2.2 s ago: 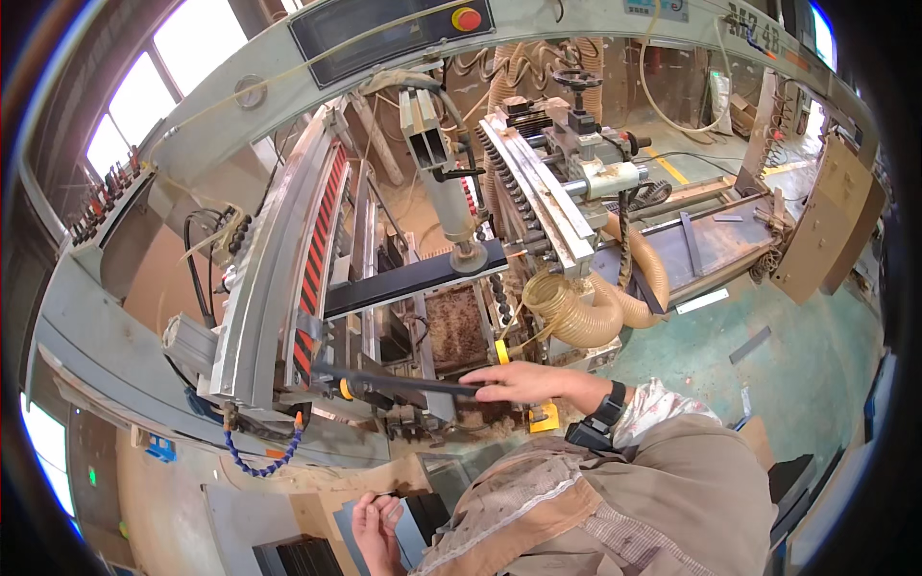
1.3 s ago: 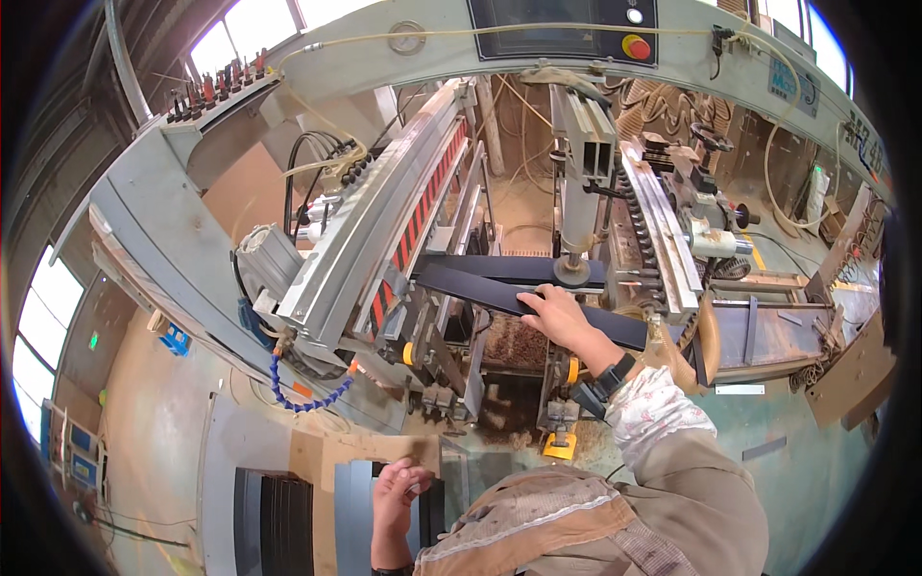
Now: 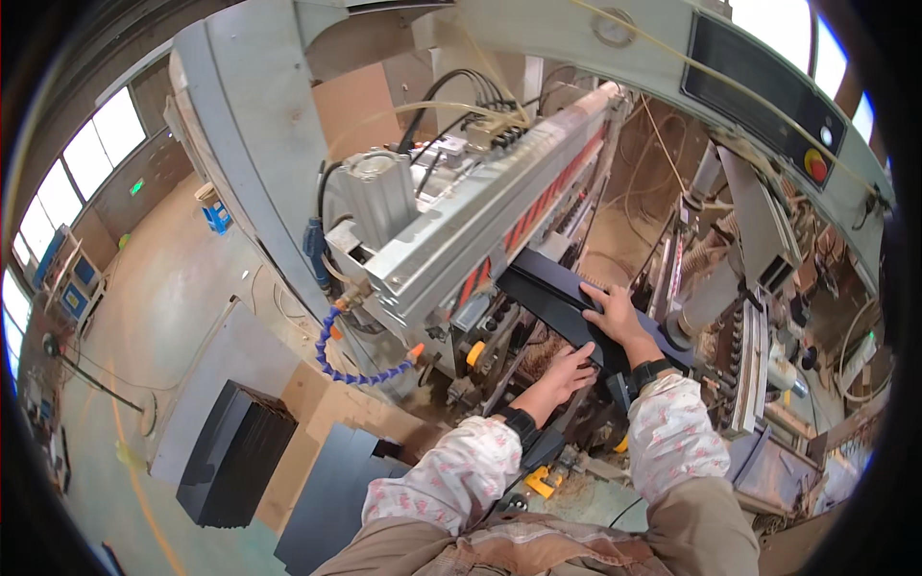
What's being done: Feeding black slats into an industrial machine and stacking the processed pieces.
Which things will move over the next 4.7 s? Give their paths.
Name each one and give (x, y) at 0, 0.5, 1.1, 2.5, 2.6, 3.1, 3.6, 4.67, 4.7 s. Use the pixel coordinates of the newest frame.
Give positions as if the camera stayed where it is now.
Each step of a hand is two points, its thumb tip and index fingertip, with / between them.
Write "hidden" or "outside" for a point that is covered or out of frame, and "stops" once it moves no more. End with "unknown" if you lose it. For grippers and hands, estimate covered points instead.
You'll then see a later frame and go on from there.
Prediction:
long black slat: (565, 325) (492, 444) (209, 448) (203, 441) stops
long black slat: (599, 304) (595, 302) (602, 298) (596, 288) (588, 278) (597, 293) (606, 311) stops
long black slat: hidden hidden (328, 484) (292, 480) (261, 478) (170, 503) (360, 472) (631, 384) (628, 385)
left hand: (591, 347)/(589, 349) (493, 450)/(498, 451) (207, 463)/(211, 460) (307, 485)/(288, 455) (280, 479)/(250, 441) (201, 523)/(156, 485) (358, 480)/(323, 449) (385, 492)/(387, 483) (382, 493)/(384, 484)
right hand: (589, 317)/(587, 286) (594, 319)/(588, 287) (599, 310)/(596, 270) (606, 304)/(606, 267) (605, 296)/(605, 263) (529, 298)/(546, 262) (420, 511)/(385, 470) (622, 416)/(633, 376) (618, 413)/(629, 374)

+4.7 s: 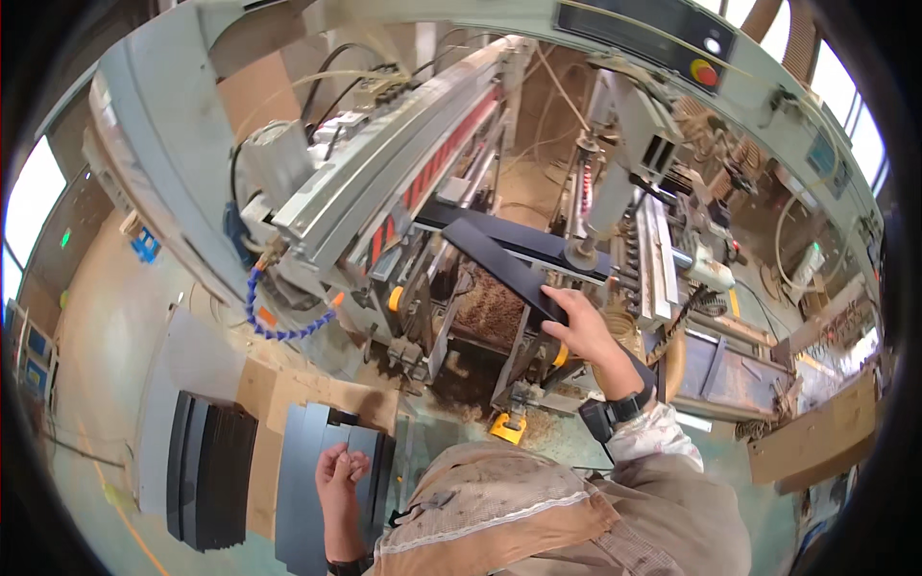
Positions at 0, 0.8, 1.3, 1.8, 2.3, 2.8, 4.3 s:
long black slat: (519, 238) (519, 238) (502, 279) (340, 408) (202, 473) (193, 467) (193, 467)
long black slat: (549, 298) (516, 234) (514, 254) (505, 229) (511, 225) (514, 226) (513, 247)
long black slat: hidden hidden hidden hidden (315, 471) (315, 471) (375, 348)
left hand: (343, 454)/(343, 446) (386, 372)/(394, 367) (502, 281)/(504, 282) (328, 423)/(340, 417) (203, 490)/(208, 486) (269, 457)/(267, 457) (365, 404)/(318, 369)
right hand: (546, 327)/(546, 287) (511, 252)/(502, 223) (497, 276)/(484, 246) (507, 247)/(489, 216) (511, 241)/(502, 203) (510, 240)/(503, 203) (404, 433)/(370, 375)

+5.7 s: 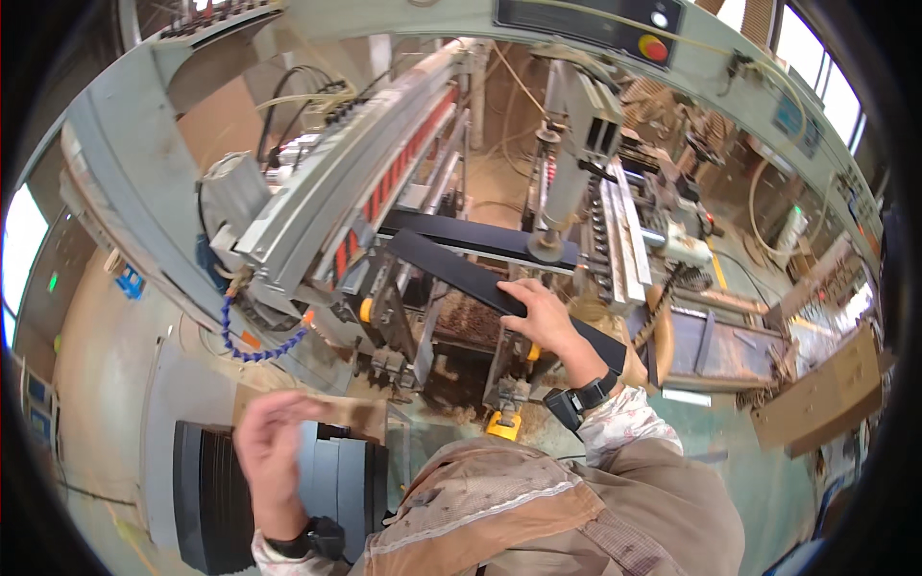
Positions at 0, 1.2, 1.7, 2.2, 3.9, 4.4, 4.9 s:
long black slat: (483, 238) (483, 238) (425, 368) (193, 501) hidden hidden hidden
long black slat: (507, 295) (474, 253) (478, 237) (472, 226) (481, 237) stops
long black slat: hidden hidden hidden (292, 492) (180, 489) (268, 456) (389, 389)
left hand: (295, 427)/(295, 400) (462, 301)/(465, 298) (428, 386)/(438, 384) (208, 525)/(213, 521) (190, 479)/(167, 466) (209, 463)/(208, 434) (344, 411)/(319, 374)
right hand: (505, 321)/(503, 285) (465, 271)/(447, 240) (474, 254)/(459, 225) (485, 242)/(467, 209) (464, 249)/(470, 214) (378, 342)/(373, 314) (411, 417)/(387, 373)

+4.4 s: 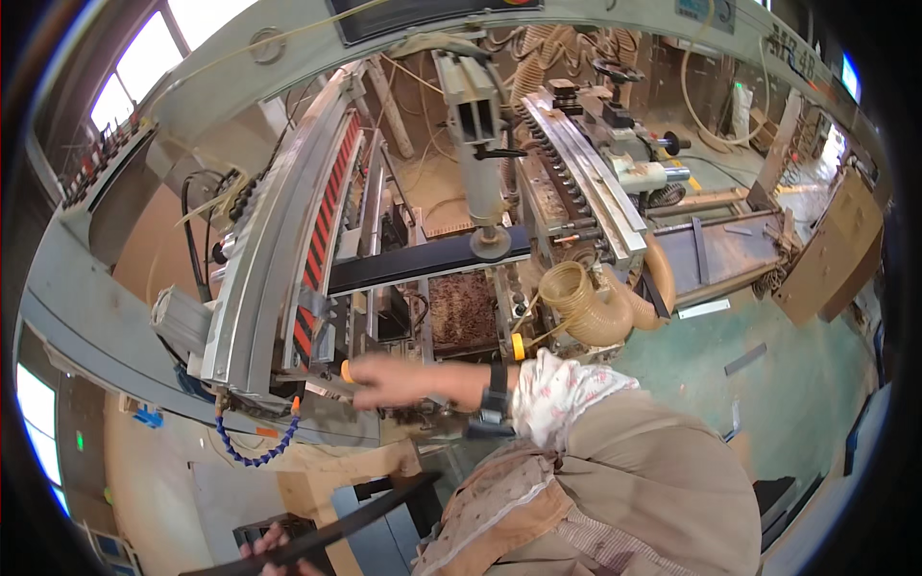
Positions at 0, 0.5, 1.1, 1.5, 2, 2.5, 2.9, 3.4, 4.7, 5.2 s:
long black slat: (429, 259) (429, 259) (429, 259) (429, 259) (429, 259) (429, 259) (429, 325) (322, 543) outside hidden
long black slat: (310, 541) (389, 446) (449, 351) (458, 320) (444, 279) (418, 256) (423, 288) (416, 252) (438, 247) (426, 257)
long black slat: hidden hidden hidden hidden hidden hidden hidden hidden (373, 544) (267, 573)
left hand: (264, 564)/(254, 539) (354, 483)/(324, 454) (371, 517)/(364, 507) (378, 506)/(375, 495) (379, 479)/(381, 470) (395, 431)/(400, 422) (444, 326)/(449, 323) (327, 556)/(332, 546) (381, 535)/(352, 520) (266, 563)/(234, 553)
right hand: (364, 404)/(352, 377) (417, 467)/(381, 432) (452, 375)/(439, 334) (459, 344)/(446, 306) (446, 304)/(433, 276) (416, 273)/(396, 253) (432, 308)/(403, 285) (430, 263)/(400, 241) (432, 259)/(412, 229) (414, 277)/(402, 242)

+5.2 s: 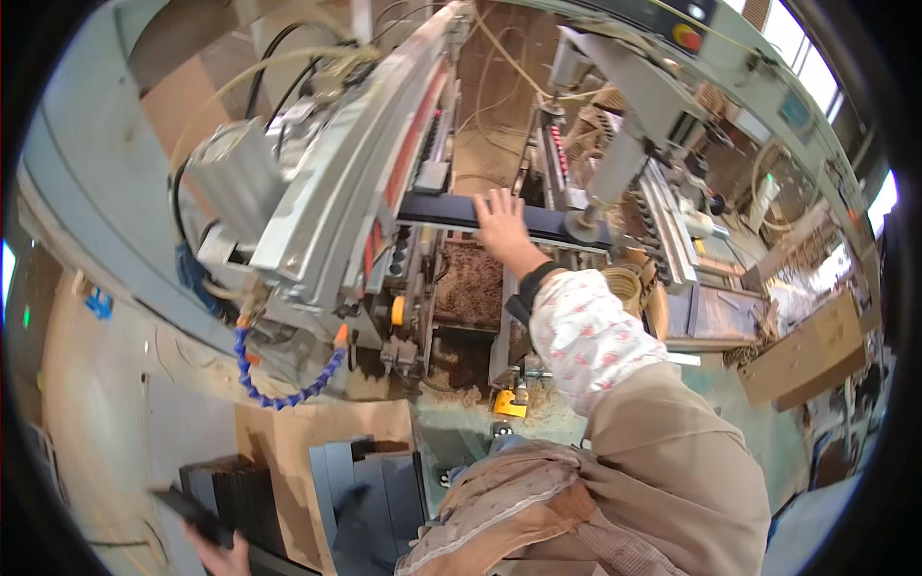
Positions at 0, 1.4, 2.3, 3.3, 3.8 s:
long black slat: (504, 217) (513, 221) (513, 221) (495, 269) (365, 458)
long black slat: (230, 540) (548, 317) (558, 280) (506, 242) (501, 210)
left hand: (231, 527)/(190, 508) (361, 485)/(355, 466) (388, 465)/(388, 452) (500, 273)/(502, 272) (363, 464)/(372, 455)
right hand: (477, 233)/(479, 195) (543, 350)/(527, 304) (548, 304)/(548, 263) (497, 259)/(479, 229) (502, 228)/(479, 197)

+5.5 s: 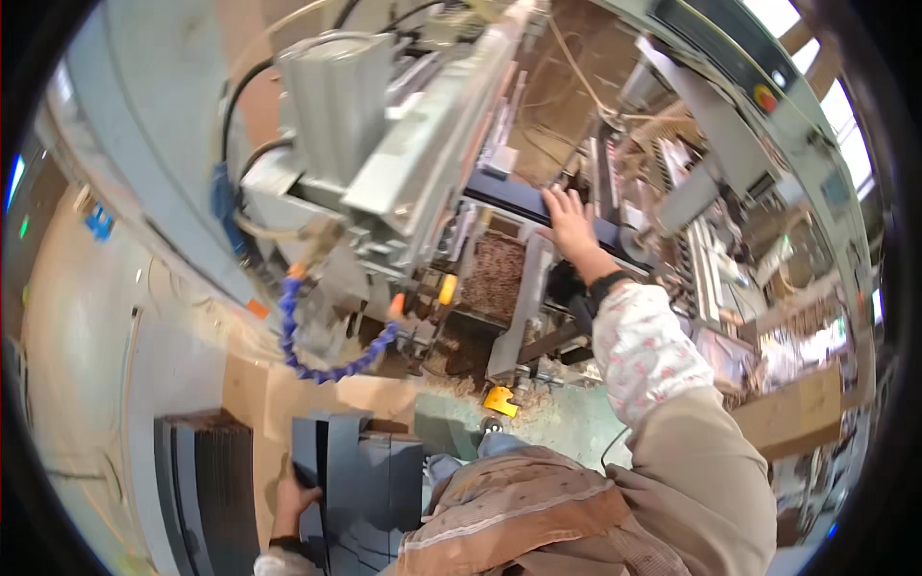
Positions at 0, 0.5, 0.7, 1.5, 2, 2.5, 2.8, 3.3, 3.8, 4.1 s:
long black slat: (555, 213) (562, 218) (571, 224) (571, 224) (571, 224) (571, 224) (571, 224) (550, 265) (356, 457) (206, 516)
long black slat: (305, 482) outside outside (593, 392) (598, 316) (591, 260) (567, 222) (562, 245) (555, 211) (557, 208)
left hand: (321, 492)/(288, 458) (195, 552)/(117, 505) outside/(156, 550) (408, 443)/(392, 425) (402, 468)/(385, 448) (471, 394)/(469, 380) (522, 324)/(519, 322) (552, 267)/(553, 270) (341, 472)/(349, 456) (210, 526)/(213, 521)
right hand: (541, 229)/(547, 191) (527, 229)/(537, 191) (500, 258)/(512, 229) (574, 419)/(548, 362) (589, 344)/(583, 301) (585, 284)/(584, 252) (560, 245)/(559, 216) (556, 266)/(538, 232) (553, 228)/(539, 193) (552, 225)/(541, 186)

